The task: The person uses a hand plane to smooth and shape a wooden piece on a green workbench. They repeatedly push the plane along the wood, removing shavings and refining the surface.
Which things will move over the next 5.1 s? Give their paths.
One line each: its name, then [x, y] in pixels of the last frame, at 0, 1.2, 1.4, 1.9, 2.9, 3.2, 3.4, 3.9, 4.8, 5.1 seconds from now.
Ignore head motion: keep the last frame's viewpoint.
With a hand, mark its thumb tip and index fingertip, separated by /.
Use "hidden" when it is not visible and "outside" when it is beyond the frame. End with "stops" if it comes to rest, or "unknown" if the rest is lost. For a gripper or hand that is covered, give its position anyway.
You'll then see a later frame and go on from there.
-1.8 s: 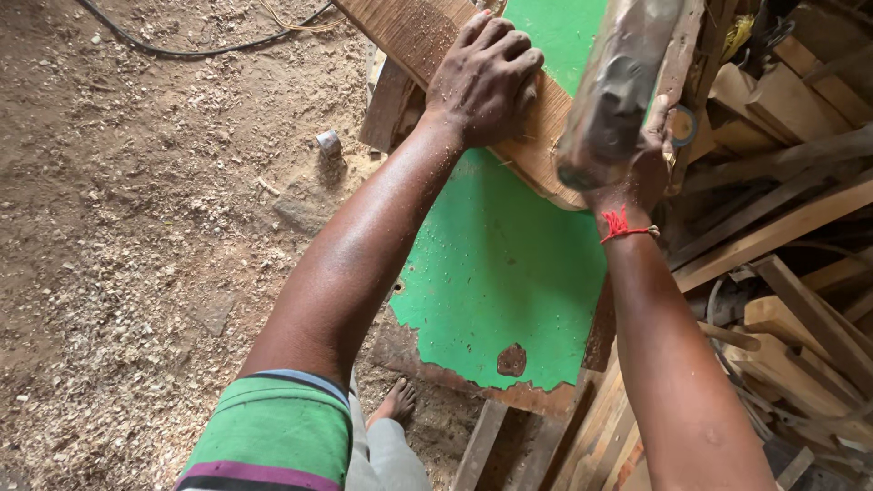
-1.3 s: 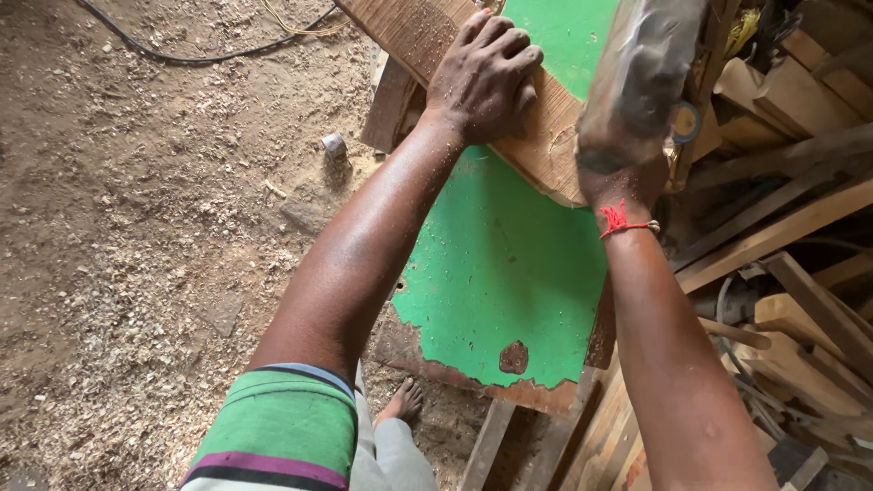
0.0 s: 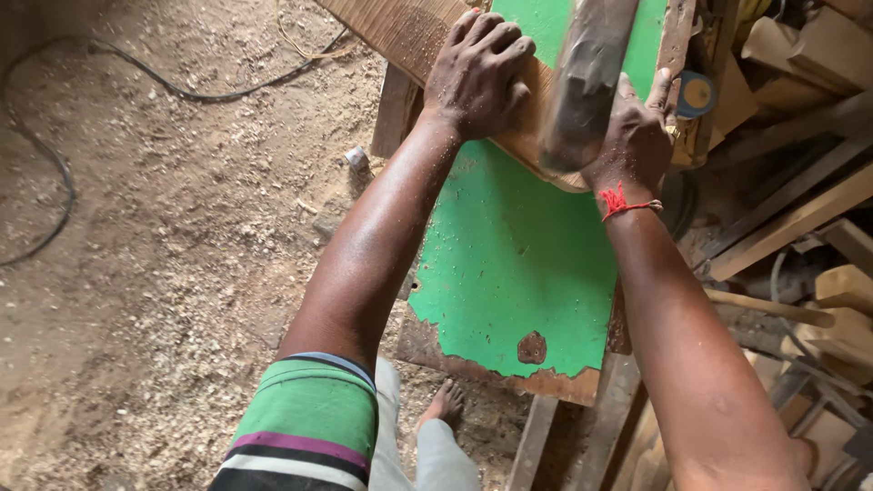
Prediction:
long wooden plank: [426, 38] [444, 53] [448, 51] [448, 45] [464, 29] [459, 24] [460, 25] [549, 130] [540, 133] [459, 12]
left hand: [520, 86]/[523, 47] [538, 83]/[542, 52] [539, 93]/[548, 53] [544, 86]/[553, 48] [547, 85]/[560, 47] [542, 85]/[556, 49] [542, 84]/[558, 48] [555, 78]/[575, 41] [551, 81]/[573, 42] [542, 79]/[562, 46]
right hand: [578, 129]/[625, 75] [608, 143]/[650, 89] [609, 140]/[649, 89] [615, 140]/[653, 95] [609, 126]/[642, 92] [606, 129]/[636, 98] [606, 129]/[634, 100] [618, 124]/[643, 100] [612, 116]/[630, 102] [604, 121]/[621, 110]

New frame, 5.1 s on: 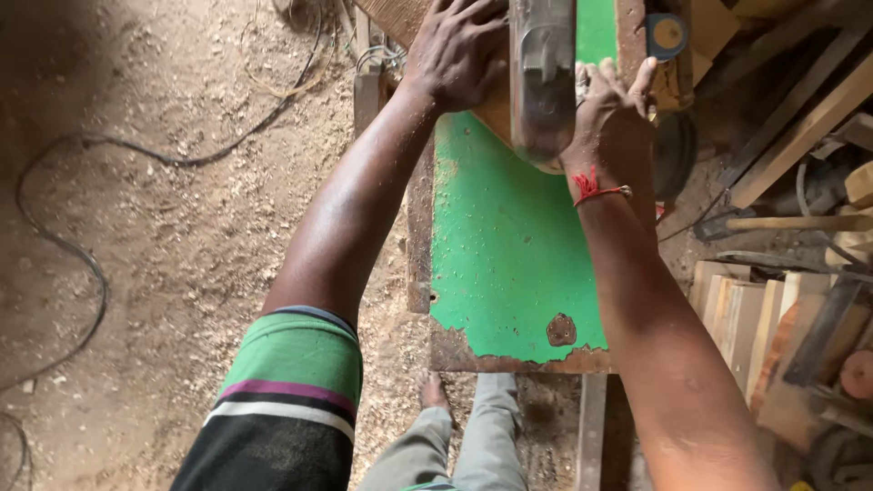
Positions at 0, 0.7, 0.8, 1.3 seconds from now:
long wooden plank: [402, 20] [400, 1] outside outside
right hand: [574, 82]/[588, 66] [570, 77]/[576, 81] [569, 74]/[577, 80] [561, 70]/[571, 76]

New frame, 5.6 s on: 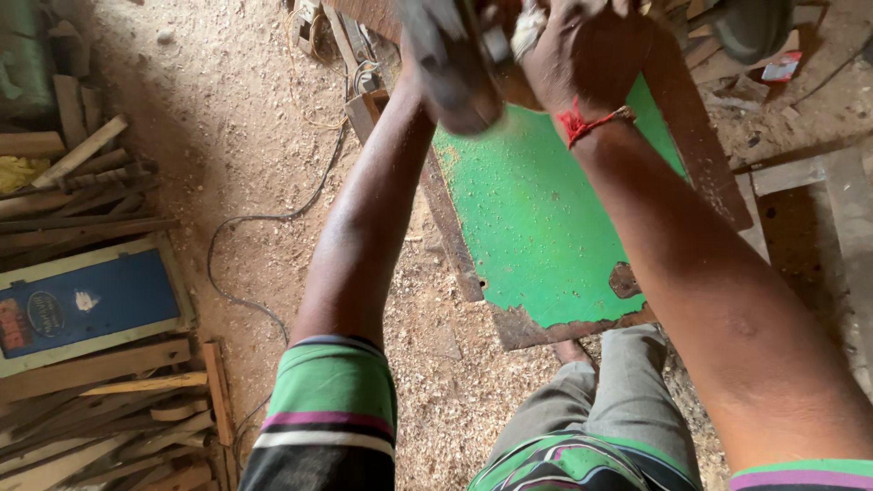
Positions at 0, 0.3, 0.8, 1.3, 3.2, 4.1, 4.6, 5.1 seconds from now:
long wooden plank: hidden [381, 19] [373, 15] hidden hidden outside outside outside

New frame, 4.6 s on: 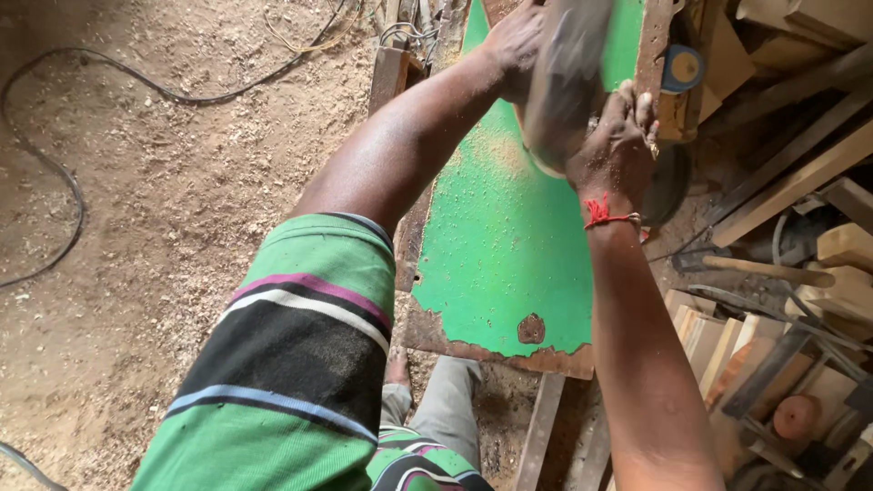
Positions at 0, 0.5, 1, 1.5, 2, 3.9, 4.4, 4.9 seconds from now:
long wooden plank: [505, 11] [504, 18] [508, 16] [600, 93] [597, 95] [595, 100] [603, 103] [547, 67]
left hand: [574, 80]/[597, 32] [575, 103]/[604, 45] [584, 105]/[616, 48] [585, 105]/[617, 45] [587, 106]/[623, 45] unknown
right hand: [600, 131]/[627, 84] [568, 120]/[619, 98] [586, 139]/[625, 102] [558, 122]/[629, 100] [590, 132]/[625, 109] [571, 130]/[615, 126] [560, 128]/[615, 125] [578, 74]/[591, 75]

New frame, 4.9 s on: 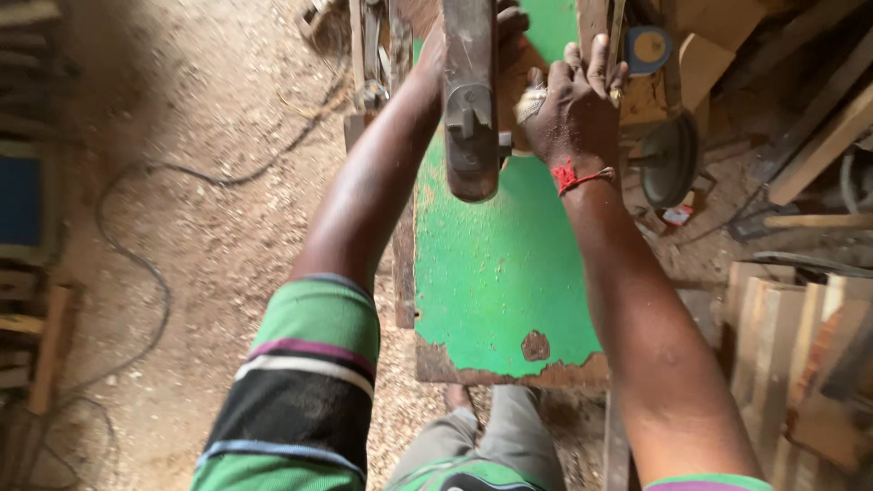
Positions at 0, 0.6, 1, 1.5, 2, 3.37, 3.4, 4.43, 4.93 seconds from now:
long wooden plank: [510, 75] [388, 73] [395, 134] [390, 236] [446, 355] [511, 290] [511, 292] hidden hidden
round wooden disc: hidden [509, 98] [497, 74] [439, 150] [531, 277] [688, 345] [671, 344] outside outside
right hand: [541, 73]/[557, 69] [488, 54]/[497, 38] [565, 22]/outside [700, 307]/[759, 277] [619, 367]/[666, 342] [698, 388]/[724, 338] [672, 387]/[706, 335] [314, 469]/[306, 418] unknown

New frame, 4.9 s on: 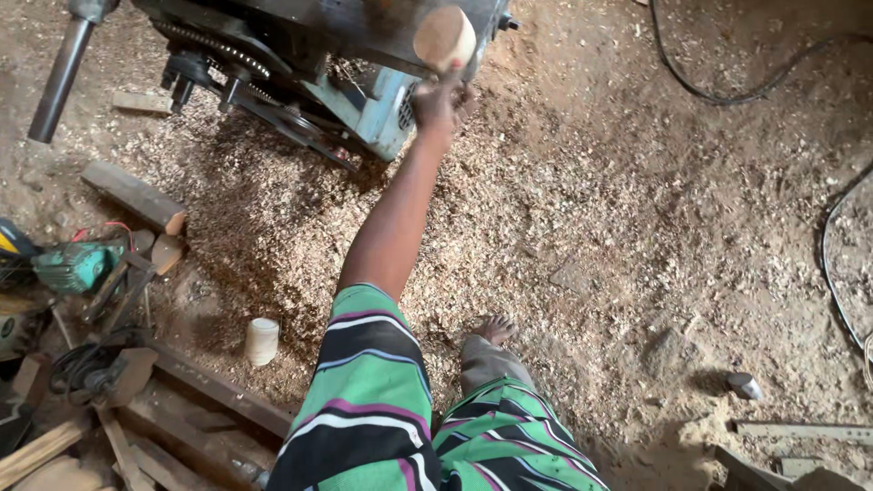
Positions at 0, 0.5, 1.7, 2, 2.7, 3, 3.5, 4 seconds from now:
round wooden disc: [443, 38] [431, 10] hidden hidden hidden hidden hidden hidden
left hand: [471, 68]/[458, 81] [558, 411]/[566, 384] outside outside outside outside outside outside

